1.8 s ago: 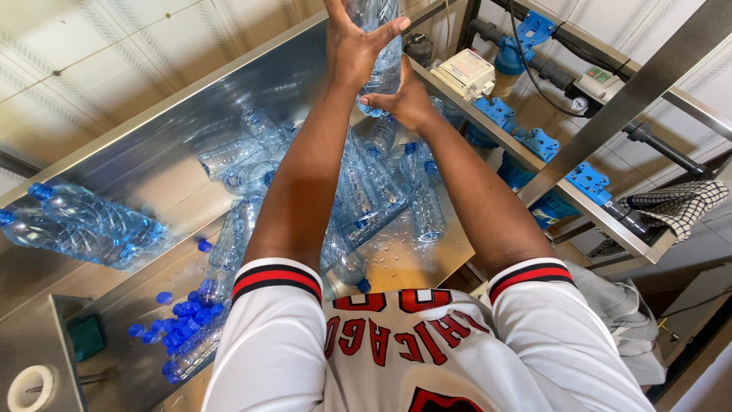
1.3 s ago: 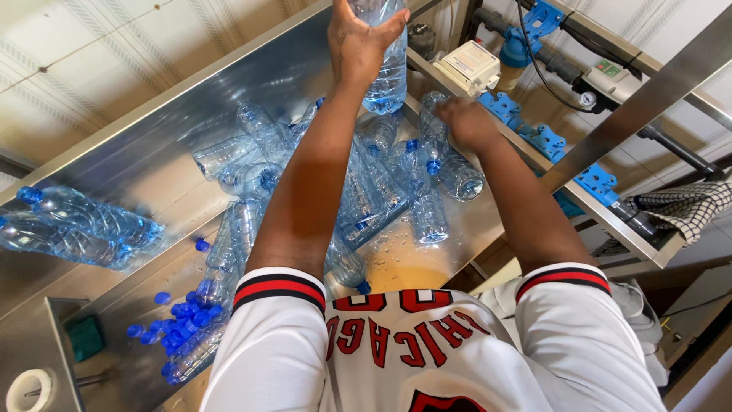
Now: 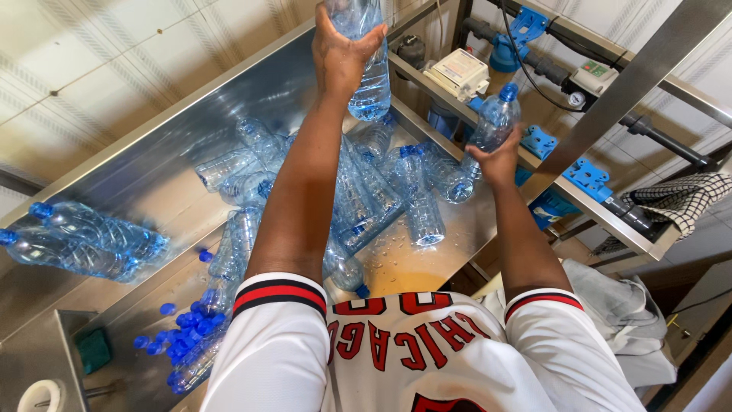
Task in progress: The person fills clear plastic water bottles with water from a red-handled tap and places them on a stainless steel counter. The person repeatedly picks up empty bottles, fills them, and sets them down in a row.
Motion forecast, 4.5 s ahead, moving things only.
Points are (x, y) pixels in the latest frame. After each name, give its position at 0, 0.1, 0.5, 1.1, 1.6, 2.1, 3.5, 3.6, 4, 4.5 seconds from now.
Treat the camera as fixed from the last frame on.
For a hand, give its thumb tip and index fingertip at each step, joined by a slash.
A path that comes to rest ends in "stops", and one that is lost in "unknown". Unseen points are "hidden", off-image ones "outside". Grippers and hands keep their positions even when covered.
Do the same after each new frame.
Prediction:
clear plastic bottle with blue neck: (364, 55) (364, 53) (357, 23) stops
clear plastic bottle with blue neck: (485, 140) (484, 141) (473, 49) (408, 16) stops
right hand: (462, 143)/(516, 110) (459, 151)/(511, 116) (447, 79)/(483, 44) (387, 48)/(422, 9) (371, 71)/outside (370, 72)/(419, 1) (370, 74)/(426, 3) (370, 73)/(425, 2) (371, 76)/(426, 5) (378, 77)/(427, 8)

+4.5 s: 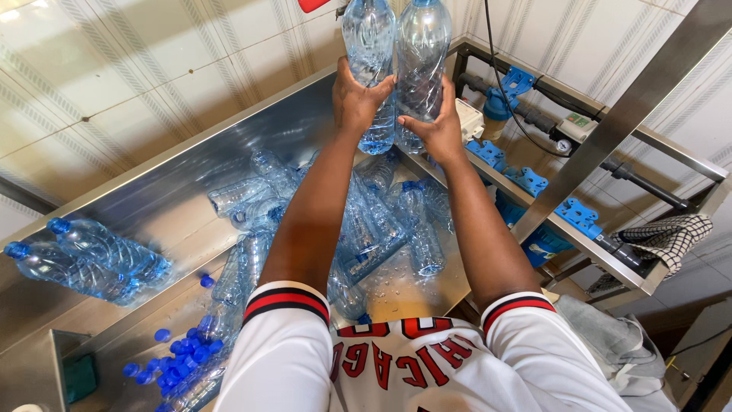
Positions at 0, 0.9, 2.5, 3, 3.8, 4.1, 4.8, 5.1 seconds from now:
clear plastic bottle with blue neck: (372, 69) (227, 124) (145, 236) stops
clear plastic bottle with blue neck: (421, 69) (377, 89) (377, 114) (380, 114) (385, 106) (382, 94) stops
clear plastic bottle with blue neck: hidden hidden (264, 291) (264, 291) (260, 293) (239, 300) (236, 258) (290, 176)
left hand: (404, 69)/(343, 44) (254, 105)/(209, 102) (210, 262)/(164, 231) (228, 237)/(222, 249) (277, 311)/(251, 308) (257, 326)/(232, 324) (227, 300)/(195, 271) (294, 193)/(315, 176)
right hand: (391, 116)/(435, 62) (350, 113)/(390, 54) (350, 110)/(393, 62) (352, 112)/(393, 75) (362, 133)/(385, 104) (360, 136)/(396, 102) (365, 147)/(384, 110) (369, 145)/(381, 117)

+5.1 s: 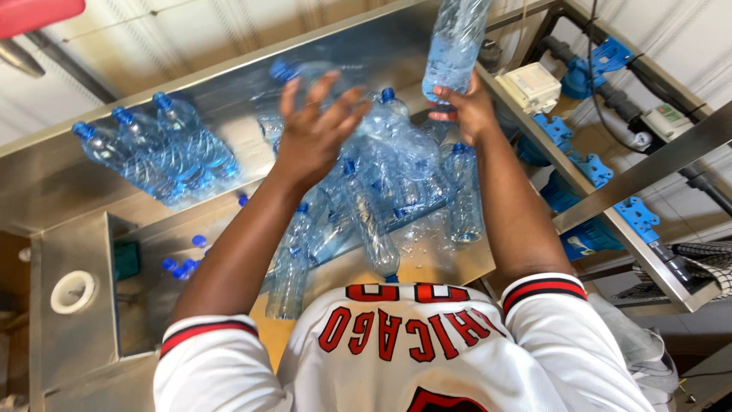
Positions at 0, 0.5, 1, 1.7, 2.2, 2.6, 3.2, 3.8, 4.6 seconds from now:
clear plastic bottle with blue neck: (457, 34) (452, 18) (445, 38) (449, 34) (455, 40) (450, 37) (449, 49) (449, 66) (462, 27)
clear plastic bottle with blue neck: (343, 103) (461, 68) (464, 73) (467, 66) (469, 71) (464, 70) (467, 78) (478, 93) (506, 58)
clear plastic bottle with blue neck: (323, 109) (323, 109) (323, 109) (323, 109) (357, 100) stops
left hand: (344, 121)/(369, 107) (436, 47)/(514, 44) (261, 72)/(238, 56) (346, 109)/(304, 106) (335, 127)/(303, 119) (431, 110)/(399, 95) (280, 188)/(265, 183) (248, 256)/(233, 249) (366, 87)/(341, 56)
right hand: (429, 88)/(447, 59) (481, 74)/(444, 65) (493, 71)/(439, 60) (492, 66)/(447, 59) (493, 67)/(442, 67) (489, 63)/(444, 59) (486, 70)/(449, 62) (493, 73)/(461, 74) (505, 77)/(467, 70)

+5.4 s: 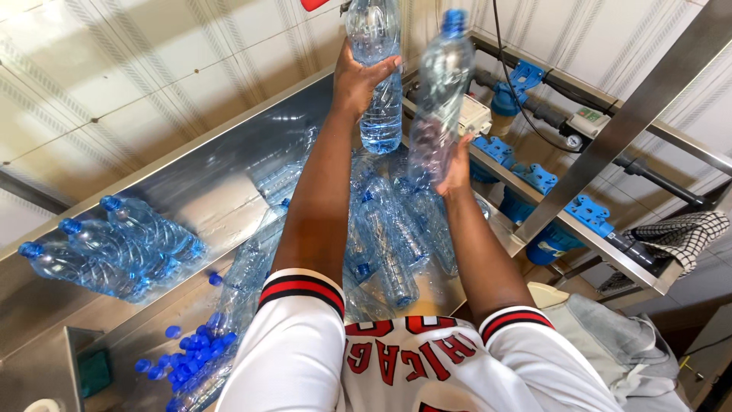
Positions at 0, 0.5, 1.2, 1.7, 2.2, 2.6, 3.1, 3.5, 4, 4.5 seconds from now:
clear plastic bottle with blue neck: (376, 71) (377, 73) (376, 75) (376, 78) (376, 78) (377, 77) (376, 75) (379, 67) (302, 95) (183, 201)
clear plastic bottle with blue neck: (439, 103) (427, 79) (424, 79) (423, 83) (423, 85) (423, 84) (423, 83) (430, 80) (404, 81) (386, 102)
left hand: (413, 49)/(349, 24) (411, 51)/(360, 19) (408, 53)/(367, 26) (410, 52)/(367, 28) (409, 54)/(372, 29) (409, 54)/(371, 31) (408, 57)/(372, 32) (410, 51)/(369, 17) (329, 88)/(290, 72) (196, 172)/(125, 182)
right hand: (480, 126)/(438, 110) (403, 125)/(433, 81) (393, 129)/(434, 86) (391, 134)/(431, 91) (392, 135)/(430, 94) (393, 135)/(429, 93) (394, 136)/(433, 91) (409, 131)/(447, 83) (390, 128)/(424, 76) (356, 109)/(407, 71)

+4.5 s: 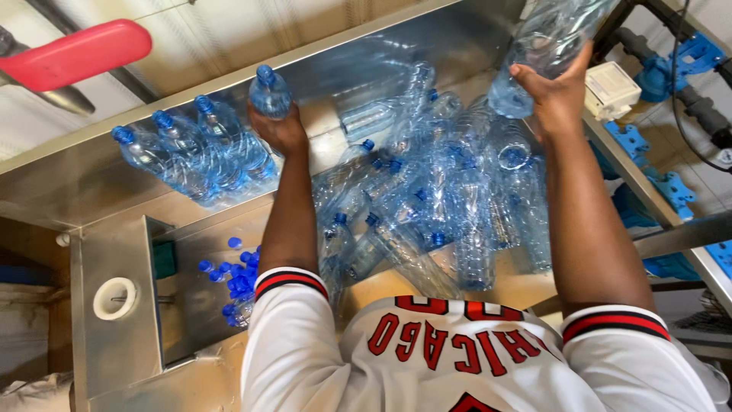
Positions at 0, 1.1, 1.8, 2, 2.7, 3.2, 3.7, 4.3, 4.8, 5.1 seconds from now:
clear plastic bottle with blue neck: (549, 48) (553, 55) (545, 74) (544, 75) (542, 75) (544, 68) (546, 60) (556, 58) (582, 12) (572, 18)
clear plastic bottle with blue neck: (374, 117) (374, 117) (374, 117) (374, 117) (374, 117) (374, 117) (402, 110) (421, 84) outside outside
clear plastic bottle with blue neck: (414, 103) (414, 103) (407, 85) (429, 85) hidden hidden hidden hidden hidden hidden
left hand: (294, 84)/(223, 79) (306, 126)/(292, 151) (416, 112)/(378, 96) (391, 136)/(383, 93) (436, 201)/(392, 178) (378, 123)/(362, 108) (363, 134)/(356, 107) (387, 138)/(359, 117) (577, 139)/(546, 93) (572, 70)/(519, 37)
right hand: (507, 50)/(593, 11) (514, 67)/(568, 27) (511, 77)/(572, 32) (507, 79)/(578, 32) (508, 76)/(572, 29) (508, 78)/(569, 38) (505, 75)/(575, 32) (521, 72)/(559, 34) (632, 98)/(564, 56) (648, 91)/(581, 42)

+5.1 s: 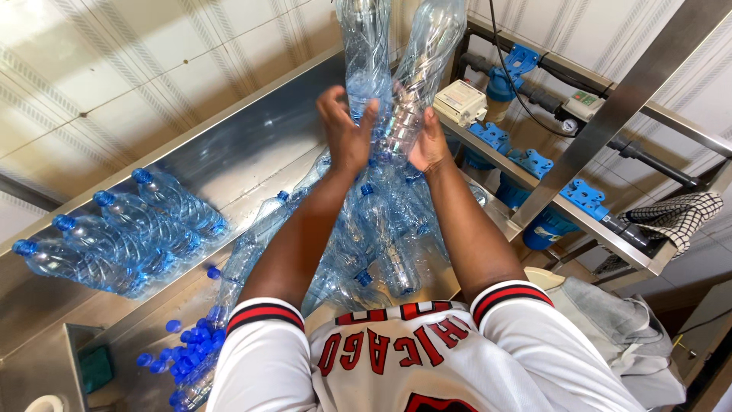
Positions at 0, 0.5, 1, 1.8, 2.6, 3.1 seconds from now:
clear plastic bottle with blue neck: (421, 74) (421, 77) (419, 59) (416, 62) stops
left hand: (383, 94)/(342, 80) (401, 32)/outside (397, 34)/(338, 20) stops
right hand: (430, 95)/(386, 74) (434, 87)/(394, 82) (396, 95)/(420, 55) (392, 103)/(419, 65) (390, 109)/(415, 68) (390, 111)/(414, 70)

